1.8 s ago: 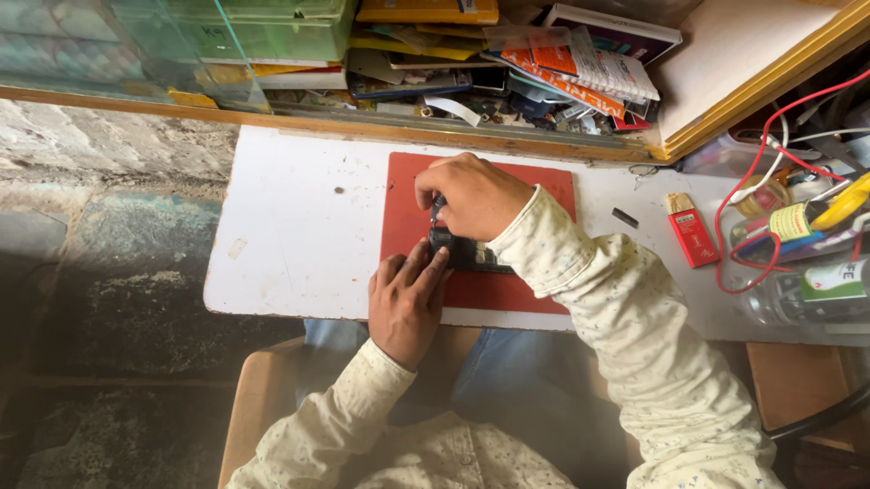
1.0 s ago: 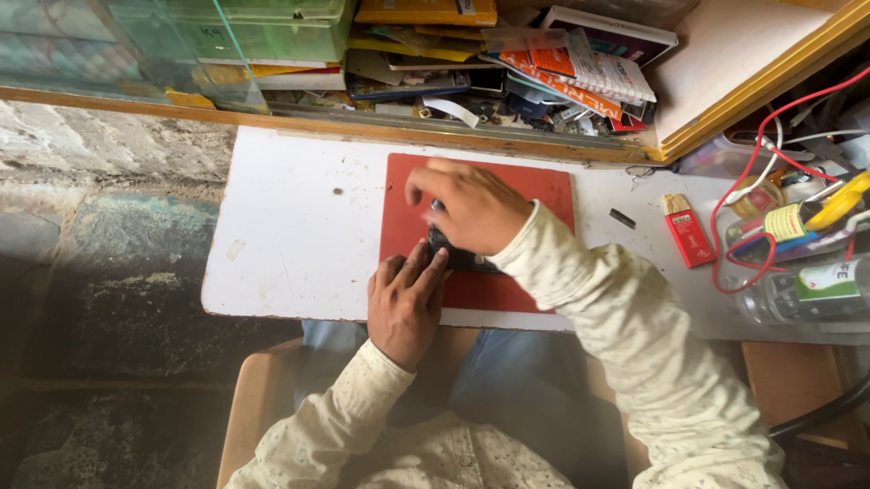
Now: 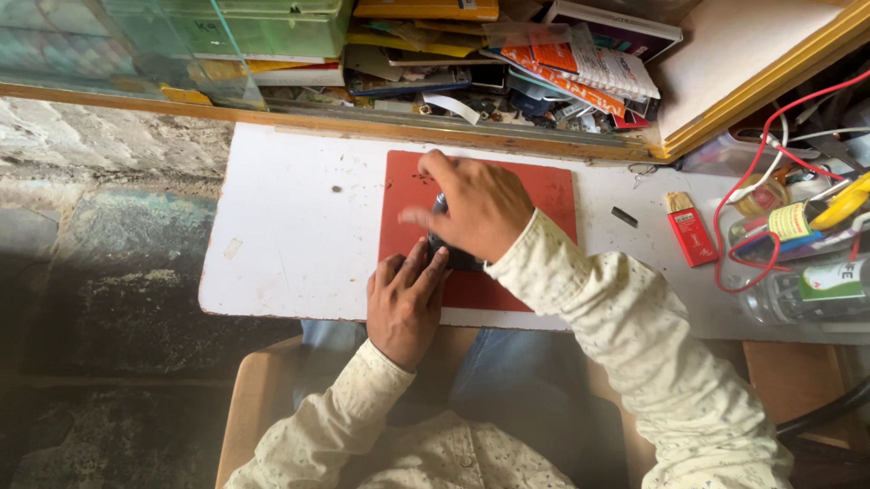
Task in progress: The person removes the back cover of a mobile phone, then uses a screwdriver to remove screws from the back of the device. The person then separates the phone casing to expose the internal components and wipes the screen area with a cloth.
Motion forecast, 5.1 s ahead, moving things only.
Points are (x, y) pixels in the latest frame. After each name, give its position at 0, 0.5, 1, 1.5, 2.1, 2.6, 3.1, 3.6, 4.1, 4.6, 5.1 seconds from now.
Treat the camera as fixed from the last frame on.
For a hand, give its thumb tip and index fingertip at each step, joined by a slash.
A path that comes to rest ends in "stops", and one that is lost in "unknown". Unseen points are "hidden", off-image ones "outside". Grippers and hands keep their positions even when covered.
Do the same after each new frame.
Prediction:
black mobile phone body: (458, 254) (463, 254) (478, 251) (493, 254) (493, 254) (493, 254) (493, 254) (494, 255) (493, 254) (529, 238) (517, 226)
gray precision screwdriver: (439, 206) (443, 208) (499, 199) (533, 212) (571, 214) (607, 228) (613, 213) (599, 215) (607, 219) stops
left hand: (444, 275)/(444, 248) (443, 274)/(442, 247) (446, 276)/(444, 247) (469, 222)/(458, 210) (435, 181)/(424, 177) (428, 178)/(423, 175) (456, 253)/(444, 233) (461, 285)/(453, 221) (461, 282)/(455, 223) (526, 272)/(531, 206) (519, 261)/(513, 194)
right hand: (414, 210)/(431, 183) (437, 212)/(435, 199) (498, 211)/(510, 193) (541, 225)/(564, 206) (577, 224)/(592, 209) (621, 233)/(631, 228) (615, 223)/(628, 234) (606, 227)/(625, 235) (532, 281)/(537, 244) (546, 265)/(563, 225) (532, 253)/(535, 217)

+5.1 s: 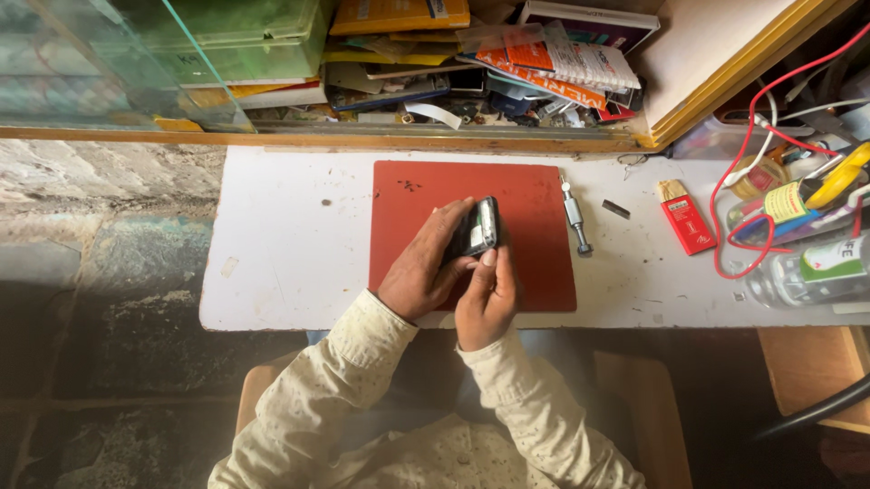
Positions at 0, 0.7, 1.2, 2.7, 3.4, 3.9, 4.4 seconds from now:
black mobile phone body: (476, 228) (456, 222) (461, 223) (466, 229) (463, 235) (469, 239) (469, 238)
left hand: (477, 262)/(464, 198) (469, 257)/(448, 189) (473, 258)/(453, 191) (451, 220)/(443, 187) (454, 220)/(449, 190) (464, 228)/(452, 190) (471, 233)/(449, 188)
right hand: (488, 253)/(491, 218) (477, 243)/(469, 222) (484, 244)/(477, 226) (490, 274)/(497, 245) (487, 276)/(483, 242) (497, 278)/(491, 250) (500, 283)/(492, 259)

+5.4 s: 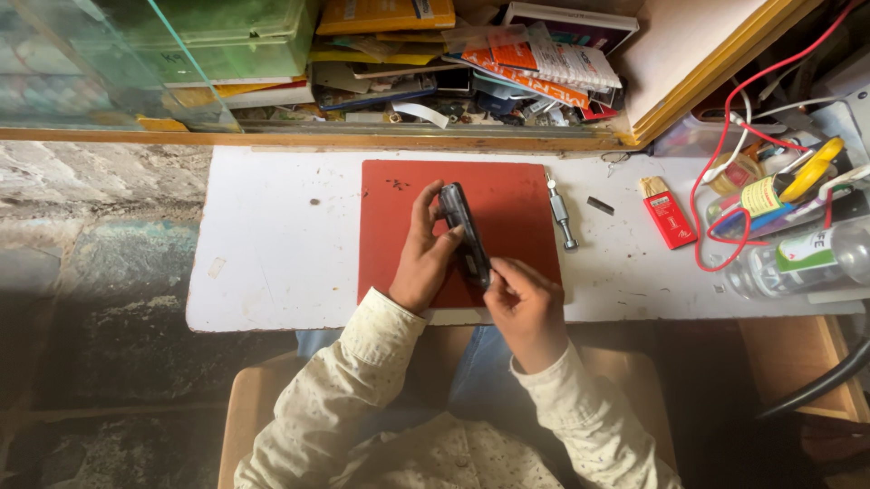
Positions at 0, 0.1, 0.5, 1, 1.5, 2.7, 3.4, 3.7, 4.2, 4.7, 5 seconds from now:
left hand: (456, 235)/(439, 182) (453, 243)/(438, 184) (457, 266)/(452, 221) (455, 266)/(453, 236) (451, 256)/(446, 242) (465, 248)/(437, 188) (461, 242)/(451, 173) (455, 241)/(450, 178) (448, 230)/(447, 180) (449, 210)/(450, 180) (438, 216)/(438, 184)
right hand: (494, 274)/(492, 256) (487, 278)/(485, 256) (470, 270)/(473, 242) (452, 286)/(470, 251) (450, 289)/(466, 257) (473, 280)/(476, 250) (471, 283)/(477, 255) (468, 283)/(476, 255) (466, 283)/(473, 257) (467, 284)/(473, 257) (456, 287)/(472, 261)

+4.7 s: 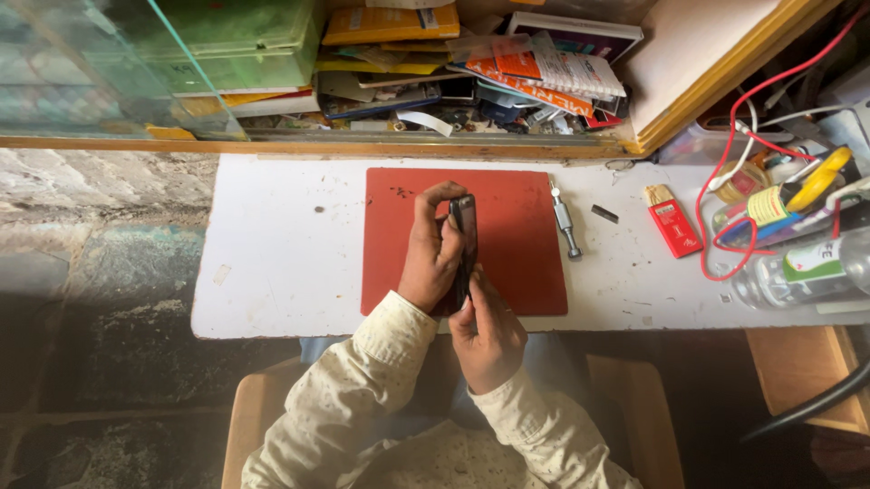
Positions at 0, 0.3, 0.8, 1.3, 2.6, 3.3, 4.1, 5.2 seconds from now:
black mobile phone body: (461, 249) (457, 248) (454, 249) (436, 257) (433, 248) (441, 239) (433, 242) (431, 244)
black phone front cover: (469, 244) (462, 245) (458, 245) (439, 253) (437, 238) (445, 234) (434, 238) (432, 239)
rubber phone keypad: hidden hidden hidden (456, 278) (461, 258) hidden hidden hidden
left hand: (453, 221)/(454, 191) (441, 227)/(442, 195) (426, 217)/(427, 203) (392, 222)/(394, 213) (376, 217)/(405, 184) (403, 228)/(408, 188) (398, 233)/(403, 194) (397, 227)/(406, 208)
right hand: (470, 296)/(476, 268) (458, 299)/(475, 273) (458, 302)/(473, 274) (440, 309)/(457, 284) (454, 279)/(455, 246) (461, 262)/(457, 221) (451, 269)/(442, 222) (448, 274)/(441, 229)

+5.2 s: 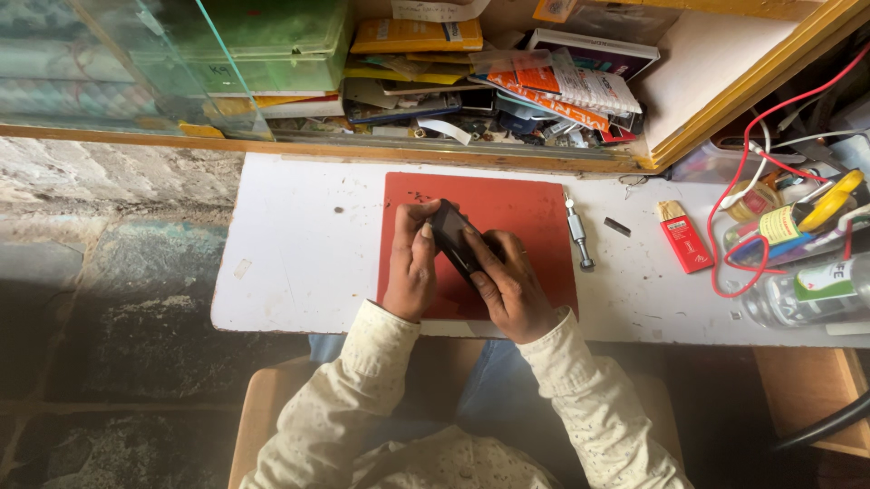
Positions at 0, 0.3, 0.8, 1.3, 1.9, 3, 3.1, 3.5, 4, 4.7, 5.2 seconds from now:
black mobile phone body: (459, 242) (459, 247) (450, 251) (443, 256) (441, 245) (442, 258) (441, 258) (442, 254) (451, 257) stops
black phone front cover: (461, 238) (460, 241) (449, 248) (445, 251) (462, 234) (509, 219) (510, 219) (517, 219) (517, 219) (519, 221) (630, 237)
rubber phone keypad: hidden hidden hidden hidden hidden (479, 261) (478, 260) (475, 261) (547, 235) (537, 241) (633, 262)
left hand: (428, 224)/(437, 207) (424, 230)/(432, 208) (413, 238)/(432, 206) (405, 243)/(423, 214) (404, 219)/(429, 199) (398, 233)/(413, 209) (396, 233)/(412, 209) (398, 232)/(412, 209) (401, 230)/(416, 210) stops
right hand: (475, 271)/(471, 228) (475, 278)/(469, 233) (464, 283)/(457, 240) (459, 290)/(448, 247) (471, 268)/(469, 222) (532, 221)/(527, 209) (529, 219)/(536, 201) (471, 277)/(484, 251) (562, 234)/(567, 225) (522, 257)/(539, 235) (612, 261)/(635, 252)

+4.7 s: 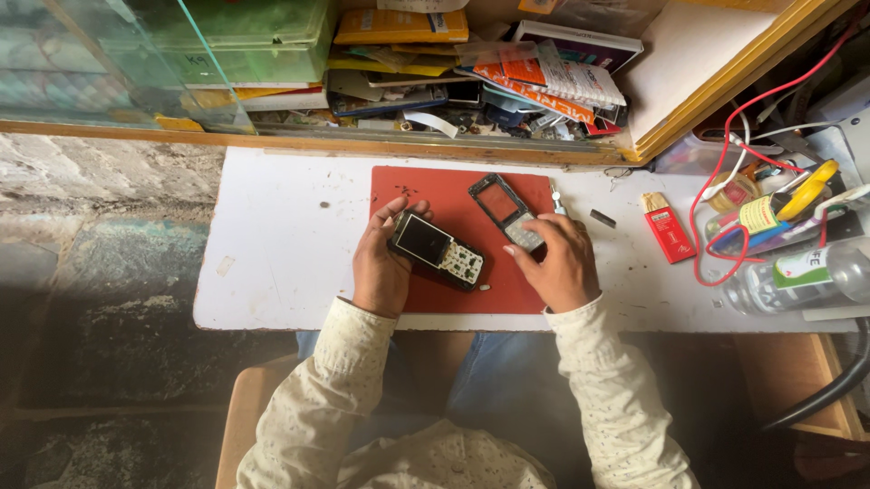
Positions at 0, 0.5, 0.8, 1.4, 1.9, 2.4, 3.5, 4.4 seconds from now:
black mobile phone body: (439, 249) (440, 248) (440, 247) (439, 247) (440, 247) (442, 244) (492, 243) (493, 243)
black phone front cover: (507, 212) (616, 227) (605, 229) stops
rubber phone keypad: (525, 232) (619, 251) (610, 251) stops
left hand: (389, 224)/(402, 202) (391, 223)/(406, 200) (392, 222)/(405, 200) (389, 224)/(402, 200) (392, 222)/(404, 198) (391, 221)/(403, 199) (319, 172)/(365, 149) (398, 222)/(398, 204)
right hand: (509, 248)/(526, 226) (599, 251)/(621, 241) (571, 266)/(585, 257) (495, 283)/(498, 276) (620, 247)/(624, 241) (605, 254)/(612, 242) (482, 268)/(500, 227) (487, 271)/(508, 211)

